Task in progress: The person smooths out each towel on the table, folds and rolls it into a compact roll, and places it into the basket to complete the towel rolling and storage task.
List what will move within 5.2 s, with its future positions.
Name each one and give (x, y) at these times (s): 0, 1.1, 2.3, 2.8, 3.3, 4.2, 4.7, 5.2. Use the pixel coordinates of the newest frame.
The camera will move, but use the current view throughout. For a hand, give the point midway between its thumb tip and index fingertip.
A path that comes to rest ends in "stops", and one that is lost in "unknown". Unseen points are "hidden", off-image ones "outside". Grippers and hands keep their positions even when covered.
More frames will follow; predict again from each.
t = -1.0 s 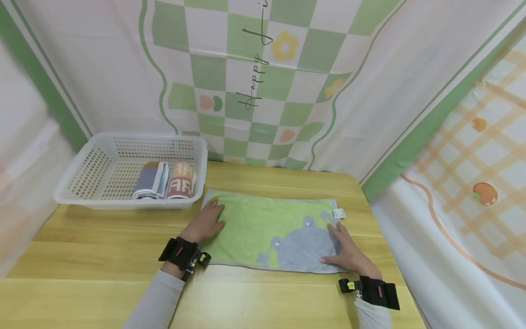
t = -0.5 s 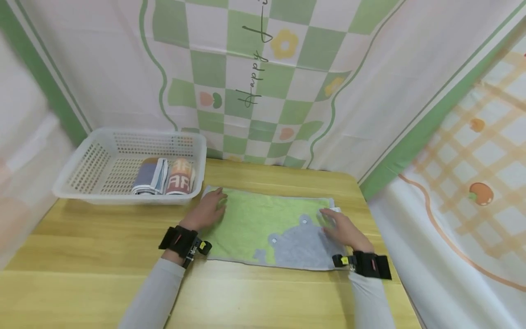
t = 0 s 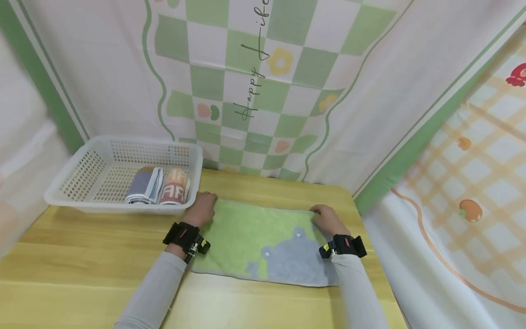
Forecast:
green and gray hippo towel: (263, 243) (269, 249) (265, 237) (263, 239) (261, 237) (269, 229) stops
left hand: (221, 205) (229, 201) (205, 237) (205, 250) (221, 231) (230, 222) stops
right hand: (321, 215) (338, 224) (343, 255) (334, 269) (324, 237) (331, 229) (340, 224) (345, 240)

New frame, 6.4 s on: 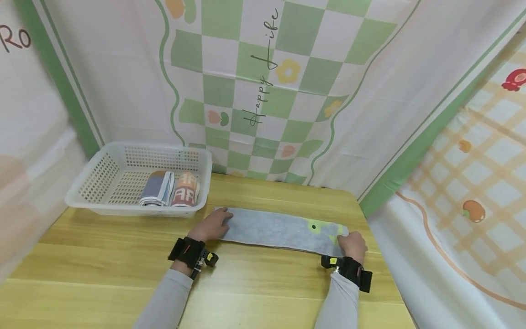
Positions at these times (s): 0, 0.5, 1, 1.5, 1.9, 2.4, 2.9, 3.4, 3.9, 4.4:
green and gray hippo towel: (279, 230) (280, 230) (276, 230) (264, 228) (256, 226) (253, 224) (249, 217) (242, 225) stops
left hand: (238, 222) (238, 222) (245, 216) (270, 222) (267, 226) (261, 224) (240, 204) (218, 225) (215, 221) (216, 226)
right hand: (353, 242) (351, 240) (334, 218) (289, 211) (266, 212) (263, 209) (278, 210) (270, 226) (270, 227) (268, 230)

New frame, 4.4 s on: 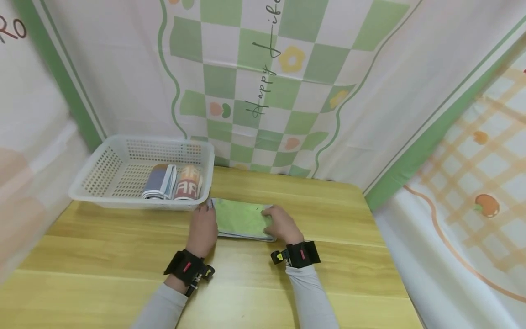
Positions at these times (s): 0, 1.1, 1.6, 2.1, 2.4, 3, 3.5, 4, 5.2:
green and gray hippo towel: (242, 220) (245, 217) (244, 216) (253, 211) (253, 215) (253, 211) (249, 206) (248, 204) (250, 213)
left hand: (218, 220) (252, 222) (254, 226) (250, 241) (245, 246) (250, 237) (251, 232) (250, 226) (249, 227)
right hand: (271, 225) (267, 244) (260, 241) (259, 237) (272, 241) (264, 239) (264, 229) (262, 228) (255, 226)

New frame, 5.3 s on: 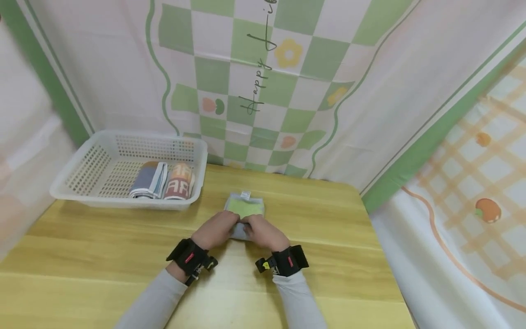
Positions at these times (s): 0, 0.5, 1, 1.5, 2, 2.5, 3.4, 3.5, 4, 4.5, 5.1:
green and gray hippo towel: (243, 215) (237, 214) (244, 220) (240, 226) (244, 234) (244, 228) (248, 231) (248, 230) (247, 230) (243, 230) (236, 212)
left hand: (243, 228) (245, 226) (244, 231) (245, 228) (247, 237) (249, 230) (251, 232) (251, 234) (250, 230) (246, 237) (238, 217)
right hand: (248, 227) (250, 233) (249, 229) (253, 235) (255, 231) (258, 229) (260, 233) (259, 234) (258, 237) (254, 237) (240, 213)

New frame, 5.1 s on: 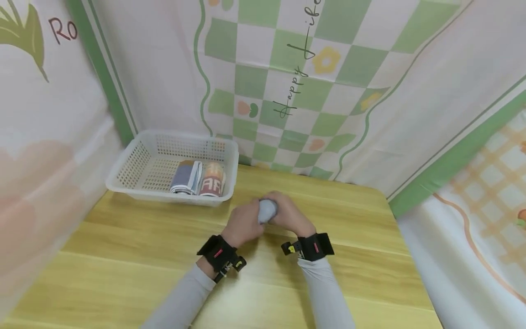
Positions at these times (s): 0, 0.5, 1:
green and gray hippo towel: (266, 211) (209, 167) (165, 159)
left hand: (269, 216) (214, 168) (169, 156)
right hand: (271, 213) (238, 181) (233, 190)

